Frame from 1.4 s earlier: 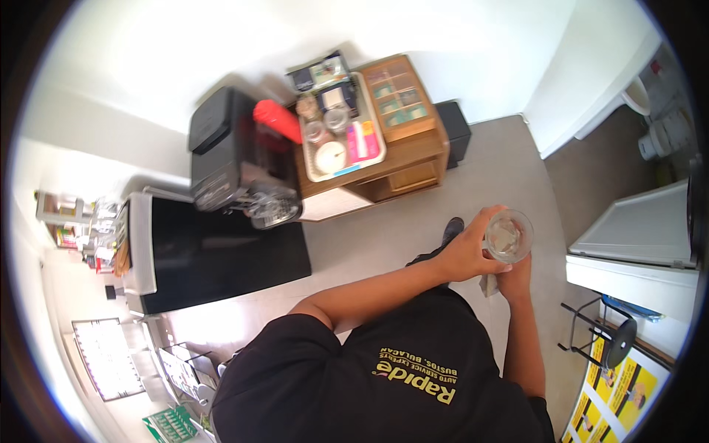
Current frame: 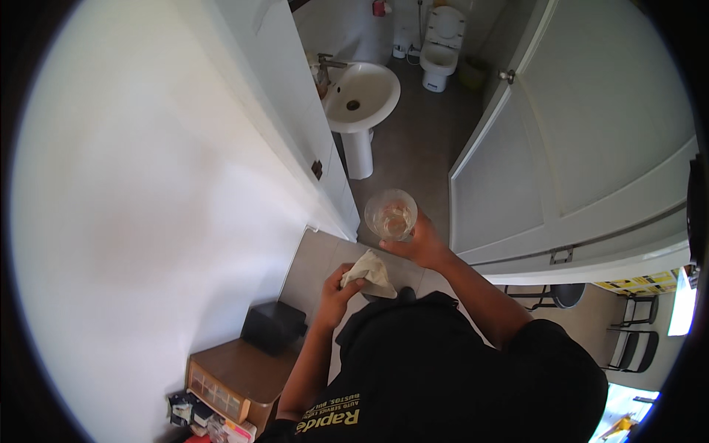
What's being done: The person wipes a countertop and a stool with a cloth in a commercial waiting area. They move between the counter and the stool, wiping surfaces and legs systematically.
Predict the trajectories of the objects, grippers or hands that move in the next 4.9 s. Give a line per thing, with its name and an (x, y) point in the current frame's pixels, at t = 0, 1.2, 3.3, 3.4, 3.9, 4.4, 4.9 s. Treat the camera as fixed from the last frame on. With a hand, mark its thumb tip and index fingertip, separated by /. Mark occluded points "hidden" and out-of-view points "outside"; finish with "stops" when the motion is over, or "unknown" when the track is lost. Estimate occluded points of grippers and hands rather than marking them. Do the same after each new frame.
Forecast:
clear drinking glass: (391, 216) (358, 95) outside outside outside hidden hidden
beige cleaning cloth: (371, 274) (329, 231) (358, 429) (364, 431) outside outside outside
left hand: (362, 280)/(362, 273) (335, 234)/(319, 234) (360, 430)/(353, 429) (367, 434)/(359, 432) outside outside outside
right hand: (383, 247)/(393, 208) (352, 86)/(356, 97) outside outside outside unknown

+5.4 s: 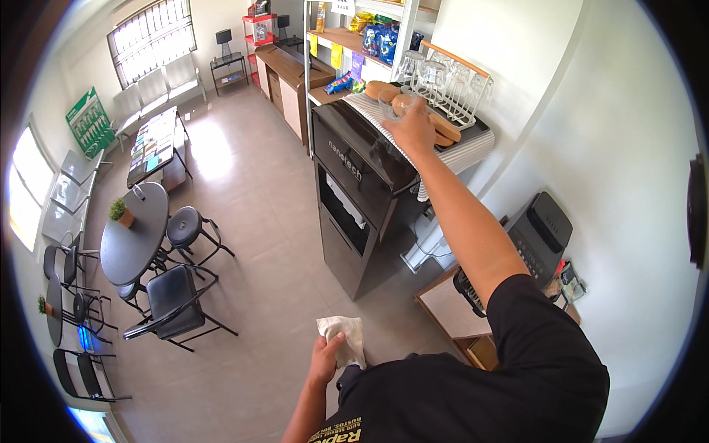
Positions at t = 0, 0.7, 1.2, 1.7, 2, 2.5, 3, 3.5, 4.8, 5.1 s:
beige cleaning cloth: (343, 338) (358, 321) (467, 337) (528, 374) (532, 370) (559, 362) (573, 310) (547, 344) (557, 374) (552, 370)
left hand: (341, 334)/(343, 326) (350, 312)/(356, 305) (474, 317)/(477, 331) (511, 352)/(501, 356) (521, 356)/(512, 358) (544, 366)/(537, 369) (543, 357)/(529, 353) (541, 353)/(539, 352) (541, 357)/(534, 362) (540, 371)/(530, 376)
right hand: (384, 122)/(416, 102) (378, 188)/(398, 157) (461, 336)/(475, 318) (540, 372)/(531, 362) (536, 374)/(528, 370) (563, 363)/(558, 362) (570, 316)/(576, 308) (543, 360)/(548, 341) (558, 377)/(554, 376) (549, 377)/(553, 370)

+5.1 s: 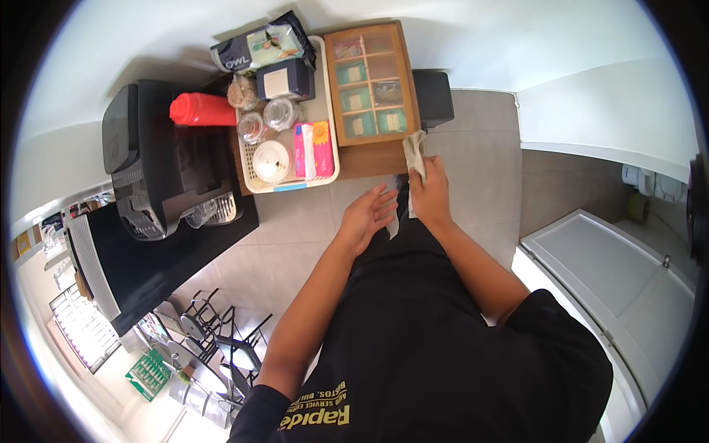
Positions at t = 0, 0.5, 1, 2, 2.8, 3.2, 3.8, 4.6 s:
beige cleaning cloth: (415, 153) (412, 151) (409, 149) (419, 166) (360, 155) (353, 177) (347, 172) (349, 172)
left hand: (377, 188)/(386, 187) (358, 222)/(369, 216) (360, 224)/(372, 214) (351, 213)/(366, 204) (325, 216)/(338, 209) (334, 220)/(346, 212) (292, 181)/(304, 177) (308, 202)/(317, 201)
right hand: (417, 172)/(417, 150) (404, 167)/(415, 144) (402, 172)/(415, 144) (411, 185)/(423, 161) (342, 173)/(355, 145) (363, 201)/(350, 181) (346, 185)/(350, 160) (335, 192)/(344, 171)

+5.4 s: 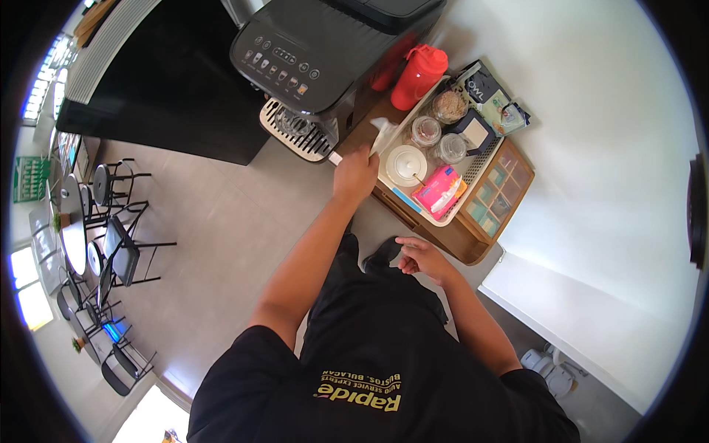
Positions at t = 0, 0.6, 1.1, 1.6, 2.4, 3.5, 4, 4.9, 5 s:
beige cleaning cloth: (381, 133) (388, 116) (375, 122) (354, 148) (414, 218) (372, 285) (408, 196) (435, 206) (439, 208)
left hand: (371, 160)/(366, 152) (380, 125)/(391, 112) (381, 144)/(389, 127) (363, 173)/(372, 151) (430, 234)/(419, 215) (360, 291)/(383, 282) (362, 288)/(378, 282) (386, 287)/(400, 283) (384, 289)/(398, 285)
right hand: (404, 249)/(396, 242) (396, 259)/(389, 253) (409, 246)/(402, 242) (408, 256)/(400, 252) (439, 290)/(432, 286) (371, 297)/(385, 275) (406, 205)/(414, 195) (432, 213)/(439, 198) (434, 215)/(445, 203)

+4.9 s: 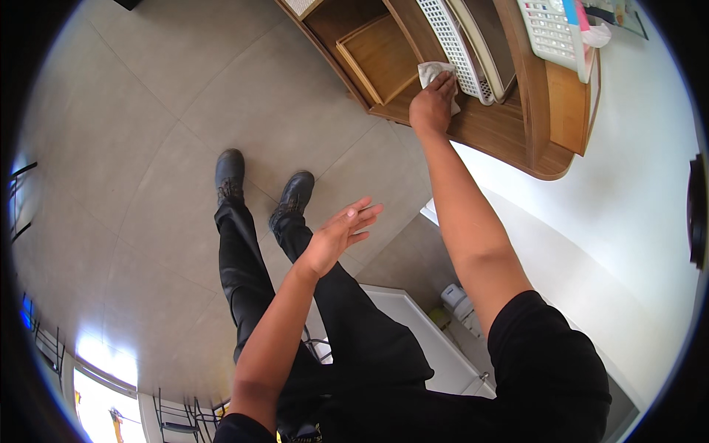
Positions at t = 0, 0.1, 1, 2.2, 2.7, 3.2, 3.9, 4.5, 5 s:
beige cleaning cloth: (438, 81) (439, 87) (504, 282) (516, 343) (519, 340) (518, 328) (504, 354) (444, 403) outside
left hand: (353, 207)/(368, 200) (351, 212)/(365, 203) (458, 274)/(438, 239) (531, 328)/(517, 326) (532, 334)/(521, 330) (527, 323)/(518, 322) (513, 349)/(501, 352) (441, 412)/(429, 409) (364, 424)/(354, 415)
right hand: (430, 89)/(448, 72) (429, 95)/(449, 83) (557, 274)/(531, 258) (523, 350)/(520, 338) (515, 350)/(513, 342) (517, 335)/(516, 328) (504, 361)/(504, 355) (441, 411)/(440, 397) outside/(320, 439)

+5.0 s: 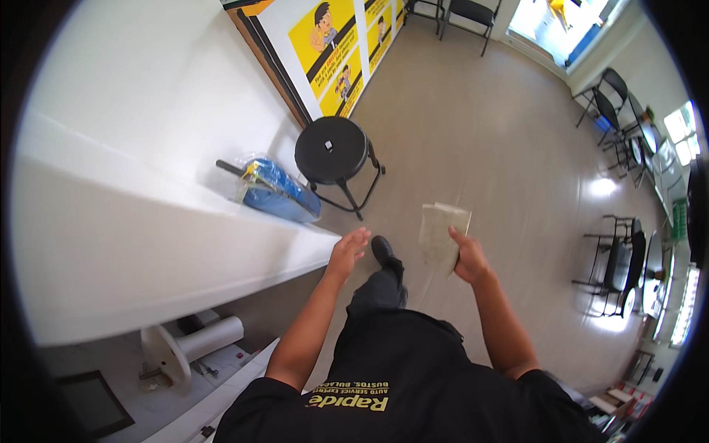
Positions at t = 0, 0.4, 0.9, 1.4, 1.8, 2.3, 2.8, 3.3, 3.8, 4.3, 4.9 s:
beige cleaning cloth: (443, 235) (437, 189) (317, 103) (317, 158) (367, 134) (319, 134) (355, 137) (332, 122) (352, 137) (315, 167) (368, 129)
left hand: (359, 233)/(364, 230) (340, 197)/(340, 198) (314, 181)/(311, 186) (314, 184)/(310, 183) (313, 184)/(310, 184) (321, 184)/(318, 189) (321, 185)/(318, 189) (320, 184)/(317, 188) (323, 187)/(320, 186) (322, 197)/(324, 185) (317, 193)/(312, 197)
right hand: (451, 228)/(437, 231) (432, 173)/(428, 182) (319, 109)/(318, 102) (331, 173)/(309, 170) (383, 130)/(368, 143) (327, 148)/(308, 146) (349, 129)/(347, 133) (342, 129)/(327, 121) (359, 138)/(356, 137) (326, 179)/(310, 180) (387, 127)/(375, 141)

